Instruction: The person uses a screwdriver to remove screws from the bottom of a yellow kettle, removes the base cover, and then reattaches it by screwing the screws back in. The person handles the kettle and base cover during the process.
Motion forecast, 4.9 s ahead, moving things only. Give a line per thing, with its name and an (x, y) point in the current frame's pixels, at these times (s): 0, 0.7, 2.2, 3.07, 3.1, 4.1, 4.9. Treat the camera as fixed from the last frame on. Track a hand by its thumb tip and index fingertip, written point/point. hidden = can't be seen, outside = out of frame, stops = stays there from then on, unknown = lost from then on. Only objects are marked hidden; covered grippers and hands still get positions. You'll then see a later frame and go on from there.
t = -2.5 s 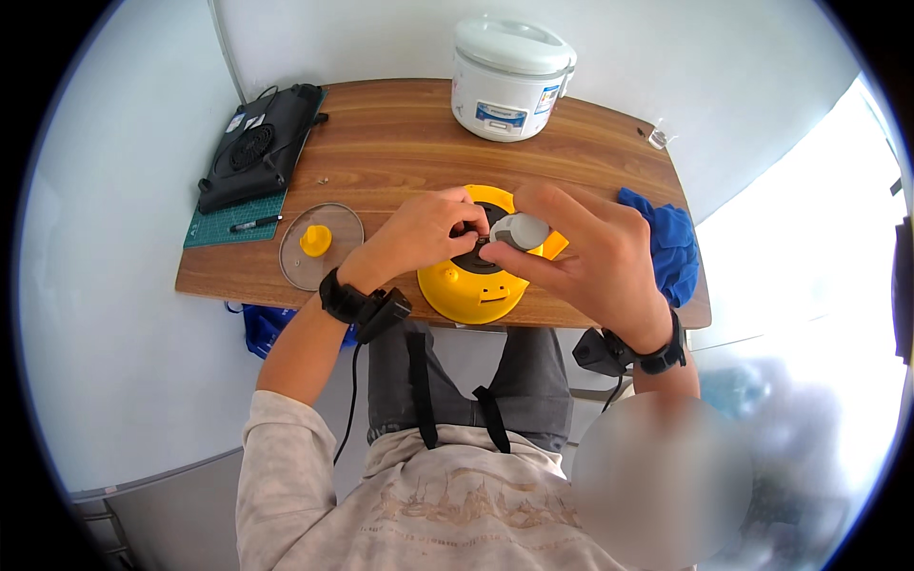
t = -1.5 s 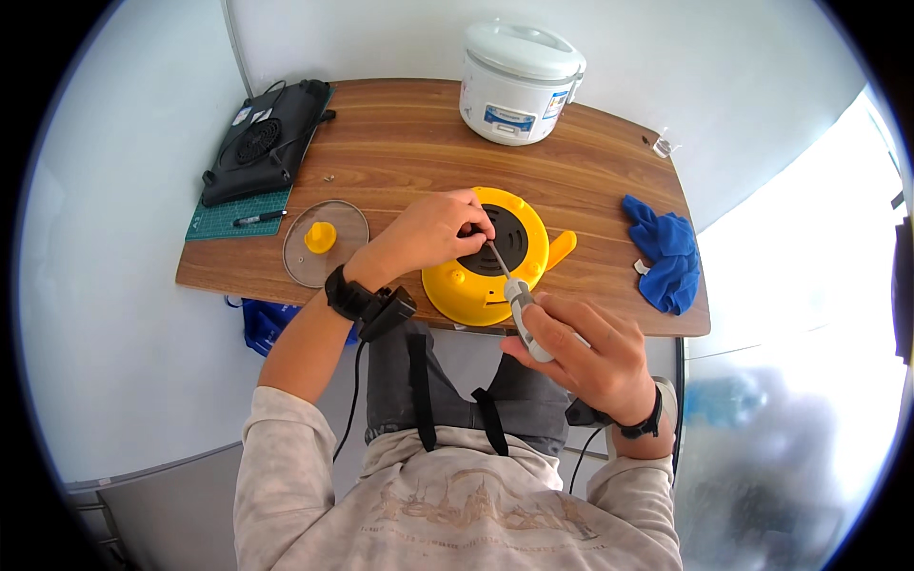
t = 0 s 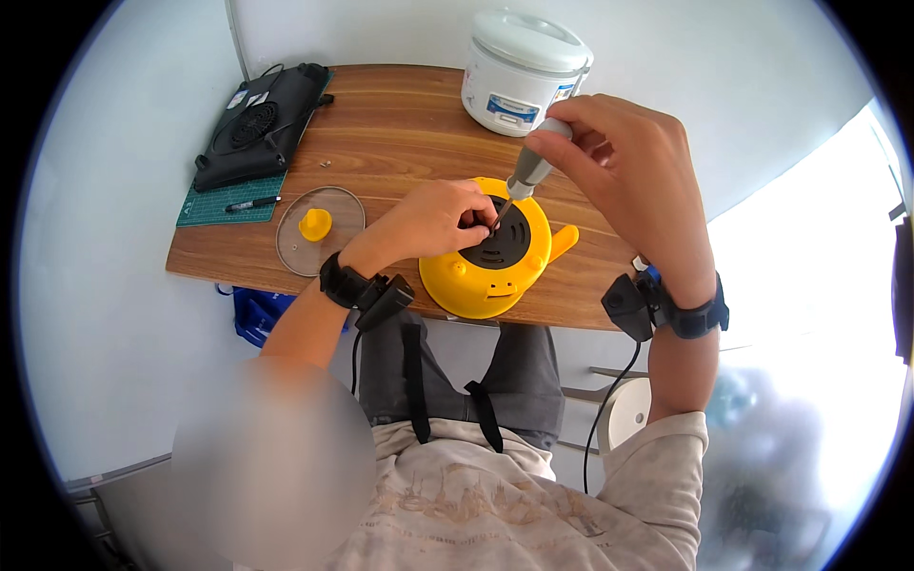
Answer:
grey and white screwdriver: (527, 173) (512, 162) (520, 175) (517, 175) (518, 175) (521, 171) (510, 167)
left hand: (486, 236)/(485, 230) (500, 226)/(491, 220) (493, 228)/(493, 228) (504, 231)/(497, 221) (504, 230)/(496, 221) (500, 228)/(495, 224) (496, 226)/(499, 229)
right hand: (535, 144)/(558, 128) (504, 141)/(512, 117) (530, 143)/(538, 123) (496, 127)/(557, 148) (500, 127)/(558, 146) (505, 133)/(548, 133) (503, 144)/(532, 119)

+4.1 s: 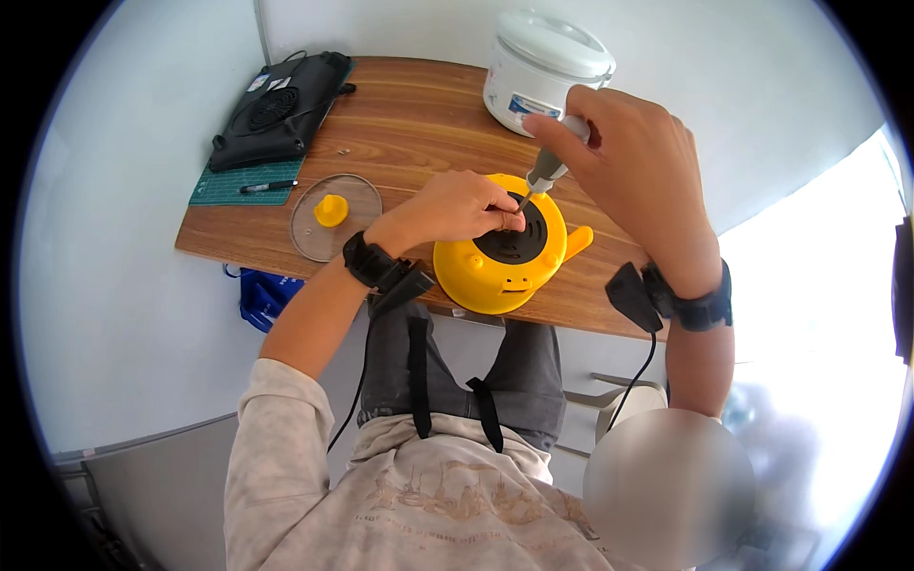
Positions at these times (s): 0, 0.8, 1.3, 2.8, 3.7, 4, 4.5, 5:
left hand: (516, 225)/(511, 221) (513, 223)/(515, 227) (514, 209)/(527, 189) (545, 179)/(571, 147) (540, 168)/(559, 144) (549, 172)/(568, 139) (539, 177)/(557, 150) (543, 179)/(553, 150)
right hand: (533, 131)/(573, 134) (532, 141)/(560, 120) (533, 143)/(593, 146) (551, 142)/(579, 131) (545, 144)/(581, 141) (549, 129)/(590, 140) (551, 156)/(577, 138) (553, 140)/(588, 135)

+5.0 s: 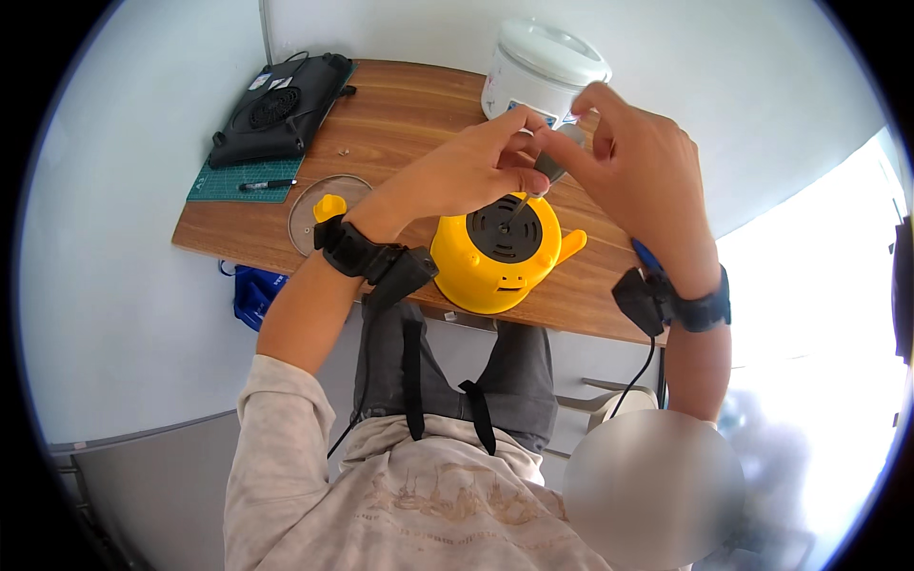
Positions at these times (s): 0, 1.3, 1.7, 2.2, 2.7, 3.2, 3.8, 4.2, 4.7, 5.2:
grey and white screwdriver: (548, 166) (553, 176) (539, 168) (555, 186) (543, 160) (547, 163) (533, 164) (529, 172) (535, 166) (539, 163)
left hand: (540, 180)/(550, 153) (549, 188)/(548, 136) (537, 166)/(538, 137) (548, 202)/(556, 165) (546, 186)/(538, 151) (499, 248)/(505, 186) (502, 246)/(505, 187) (503, 246)/(510, 194) (502, 244)/(504, 218) (505, 247)/(511, 220)
right hand: (550, 141)/(584, 138) (540, 137)/(599, 160) (541, 147)/(567, 133) (536, 160)/(586, 165) (557, 144)/(556, 113) (557, 130)/(582, 130) (518, 134)/(531, 121) (533, 168)/(532, 143) (538, 131)/(559, 125) (549, 129)/(549, 124)

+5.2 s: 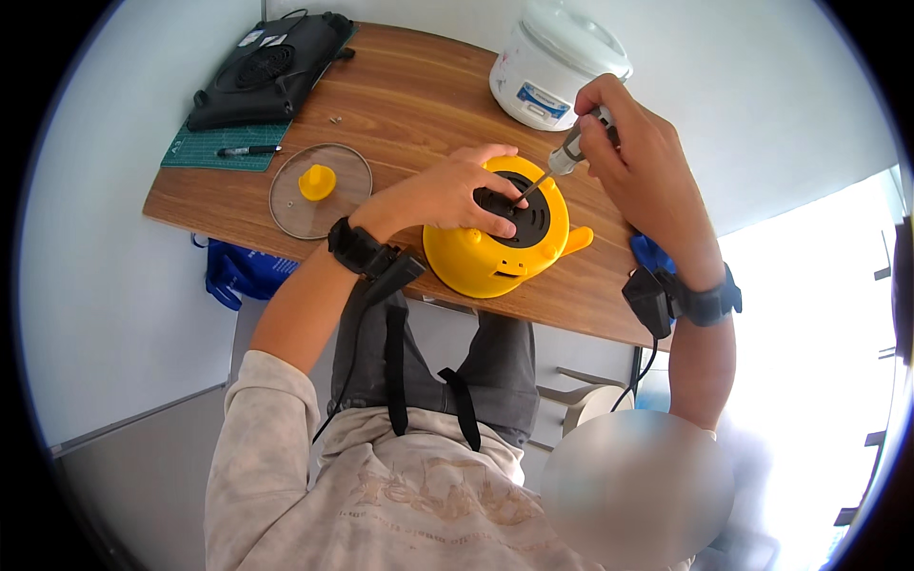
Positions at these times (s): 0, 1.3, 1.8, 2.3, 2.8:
grey and white screwdriver: (568, 153) (571, 155) (581, 100) (592, 98) (595, 97)
left hand: (509, 237)/(515, 207) (502, 239)/(507, 210) (512, 195)/(515, 170) (523, 188)/(526, 162) (526, 187)/(527, 161)
right hand: (585, 119)/(584, 112) (582, 135)/(594, 111) (580, 88)/(592, 48) (597, 88)/(615, 55) (612, 96)/(617, 63)

